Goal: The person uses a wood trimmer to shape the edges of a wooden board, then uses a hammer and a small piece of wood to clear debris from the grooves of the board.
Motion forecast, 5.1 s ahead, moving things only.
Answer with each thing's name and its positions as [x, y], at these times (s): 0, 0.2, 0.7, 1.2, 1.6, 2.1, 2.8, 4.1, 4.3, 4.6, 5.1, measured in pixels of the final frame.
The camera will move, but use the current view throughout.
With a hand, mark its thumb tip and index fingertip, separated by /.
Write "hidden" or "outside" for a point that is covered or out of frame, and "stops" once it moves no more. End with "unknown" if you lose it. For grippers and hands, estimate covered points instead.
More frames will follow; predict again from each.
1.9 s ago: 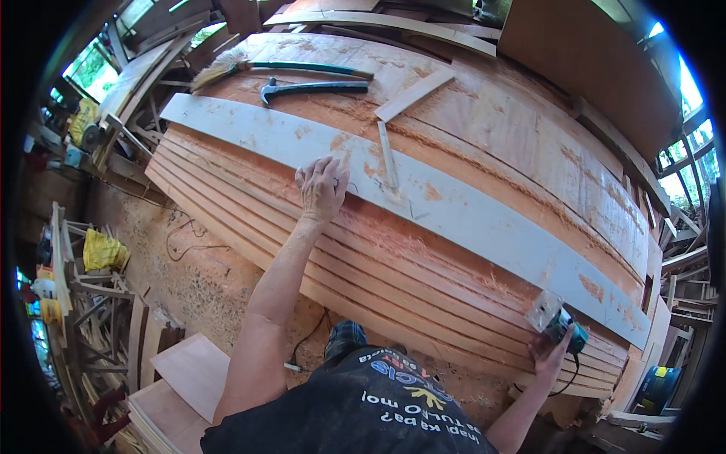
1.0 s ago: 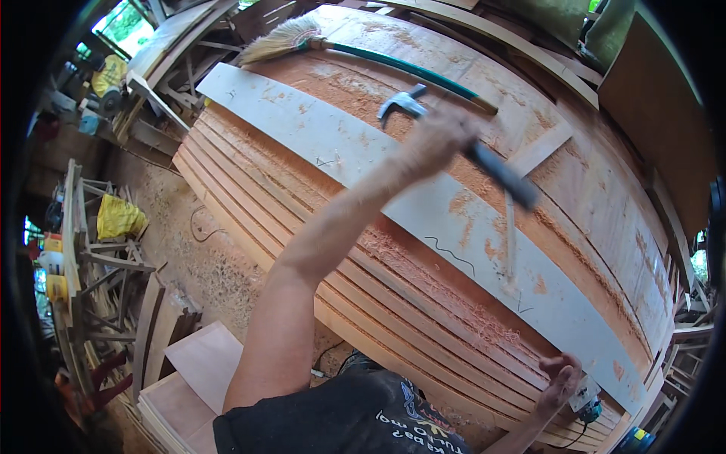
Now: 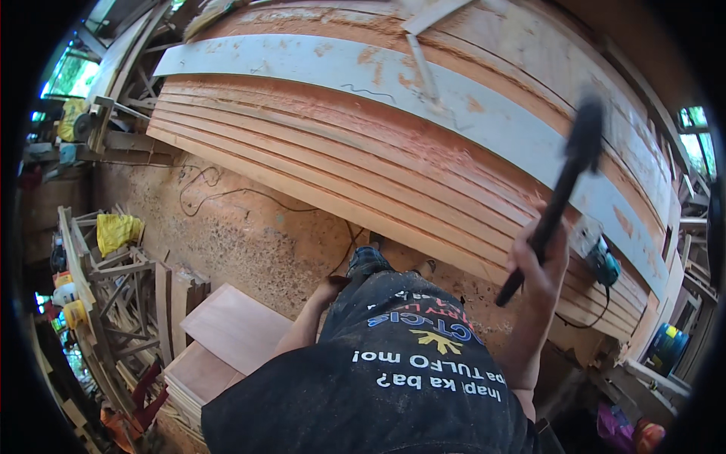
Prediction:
claw hammer with black handle: [559, 199] [552, 249] [544, 319] [516, 339] [488, 350] [477, 376] [495, 388] [536, 371] [539, 370] [552, 373] [601, 361]
left hand: [348, 279]/[350, 279] [353, 287]/[353, 287] [384, 269]/[381, 262] [386, 263]/[379, 257] [373, 262]/[366, 256] [359, 263]/[353, 258] [409, 278]/[402, 274] [450, 287]/[446, 285] [456, 288]/[452, 285] [466, 304]/[462, 302] [611, 334]/[615, 325]
right hand: [511, 248]/[536, 206] [525, 274]/[538, 257] [520, 330]/[527, 326] [491, 352]/[497, 351] [468, 364]/[473, 367] [458, 385]/[459, 390] [479, 397]/[478, 399] [523, 383]/[524, 384] [528, 384]/[530, 383] [540, 384]/[540, 383] [591, 366]/[592, 357]

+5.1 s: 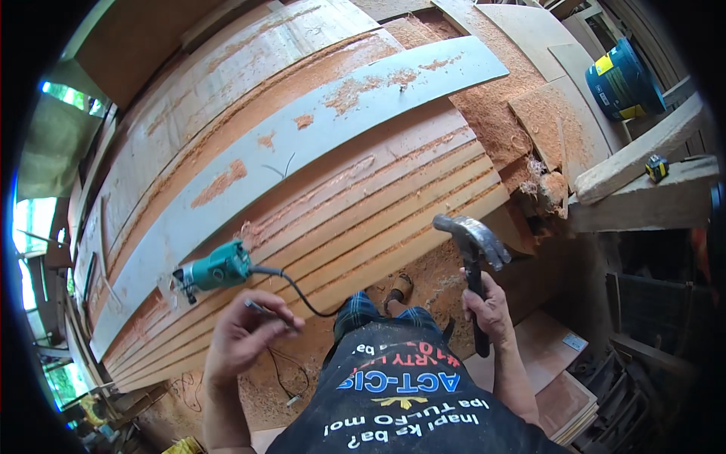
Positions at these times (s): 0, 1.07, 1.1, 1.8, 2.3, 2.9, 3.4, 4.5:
claw hammer with black handle: [473, 270] [488, 186] [489, 176] [458, 131] [503, 166] [455, 161] [275, 118] [247, 121]
small thin dark stick: [270, 314] [410, 130] [408, 130] [408, 126] [408, 123] [260, 37] hidden [164, 206]
left hand: [284, 320]/[282, 301] [413, 130]/[410, 123] [412, 131]/[410, 124] [414, 132]/[411, 129] [417, 122]/[406, 127] [263, 37]/[269, 51] [162, 186]/[159, 186] [231, 278]/[223, 247]
right hand: [465, 292]/[462, 274] [495, 218]/[498, 191] [494, 207]/[498, 179] [479, 165]/[484, 135] [501, 204]/[506, 179] [469, 188]/[475, 163] [273, 128]/[265, 111] [277, 337]/[276, 309]

